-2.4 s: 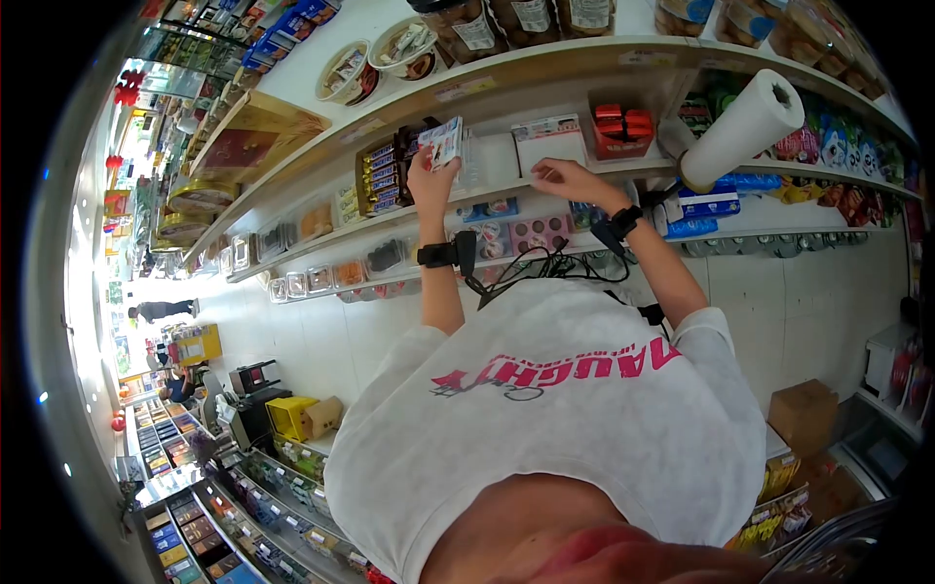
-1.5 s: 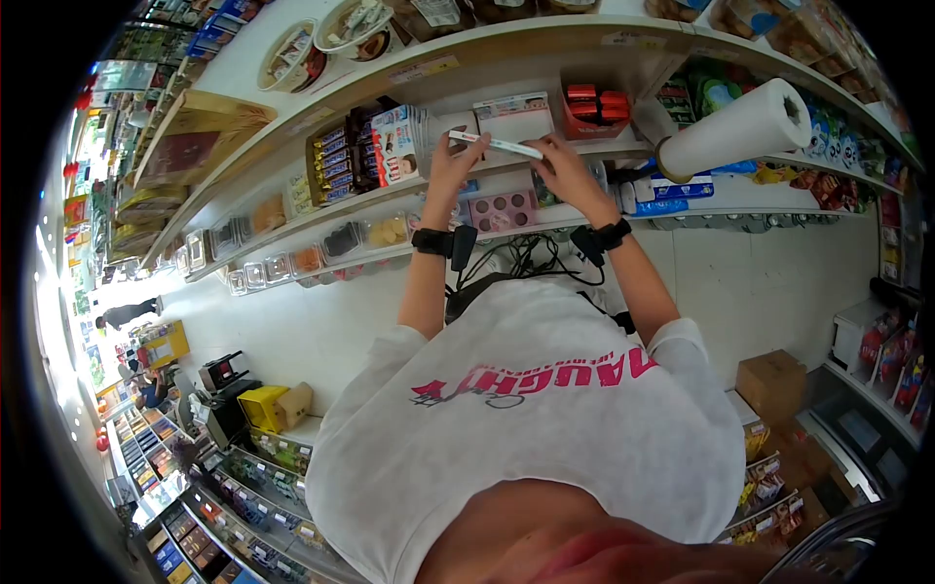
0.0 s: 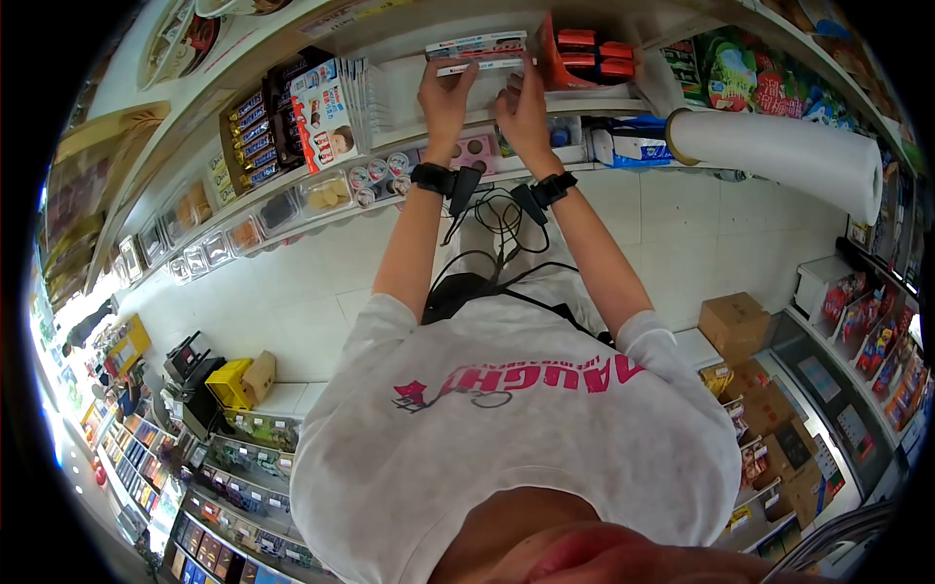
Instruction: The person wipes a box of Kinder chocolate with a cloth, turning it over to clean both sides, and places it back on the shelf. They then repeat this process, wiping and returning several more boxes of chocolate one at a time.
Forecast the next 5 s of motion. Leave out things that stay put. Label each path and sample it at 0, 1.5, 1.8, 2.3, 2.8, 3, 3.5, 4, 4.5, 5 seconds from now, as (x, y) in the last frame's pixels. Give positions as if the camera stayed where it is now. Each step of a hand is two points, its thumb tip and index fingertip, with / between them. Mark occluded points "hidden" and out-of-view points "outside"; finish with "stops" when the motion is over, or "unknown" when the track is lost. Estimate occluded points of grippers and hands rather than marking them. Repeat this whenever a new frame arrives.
Kinder chocolate box: (323, 115) (323, 115) (323, 115) (323, 115) (321, 117) (325, 117) (375, 101) (465, 106) (487, 88) (480, 77)
left hand: (474, 68)/(458, 64) (492, 71)/(483, 57) (500, 76)/(490, 57) (453, 79)/(453, 65) (335, 141)/(295, 138) (336, 152)/(301, 141) (323, 155)/(297, 139) (441, 121)/(432, 97) (453, 99)/(445, 83) (456, 91)/(444, 73)
right hand: (503, 97)/(530, 54) (473, 120)/(482, 110) (473, 126)/(484, 112) (471, 117)/(480, 110) (416, 117)/(422, 106) (356, 128)/(365, 112) (400, 118)/(401, 95) (503, 117)/(498, 99) (518, 101)/(530, 73) (516, 93)/(524, 63)

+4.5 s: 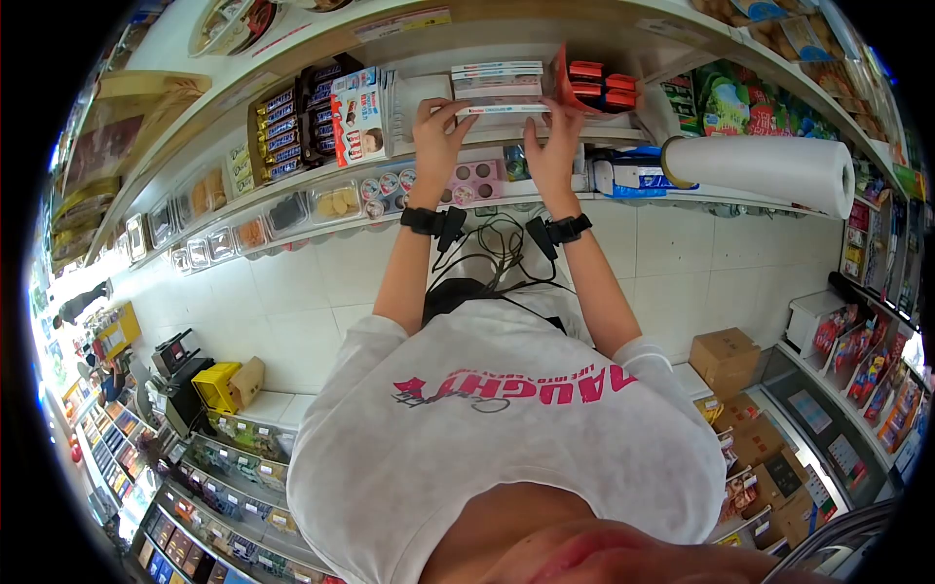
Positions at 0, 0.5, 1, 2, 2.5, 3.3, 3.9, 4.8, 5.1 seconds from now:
Kinder chocolate box: (504, 109) (498, 99) (502, 93) (496, 87) stops
left hand: (473, 116)/(468, 101) (476, 109)/(467, 92) (482, 112)/(470, 85) (484, 113)/(453, 79) (471, 109)/(453, 87) (492, 123)/(467, 91) (492, 126)/(467, 92) (479, 116)/(478, 101) (370, 106)/(358, 92)
right hand: (531, 122)/(544, 98) (530, 116)/(538, 89) (526, 116)/(540, 89) (514, 105)/(534, 78) (516, 108)/(538, 84) (506, 117)/(519, 86) (506, 121)/(516, 86) (496, 119)/(500, 100) (416, 137)/(413, 123)

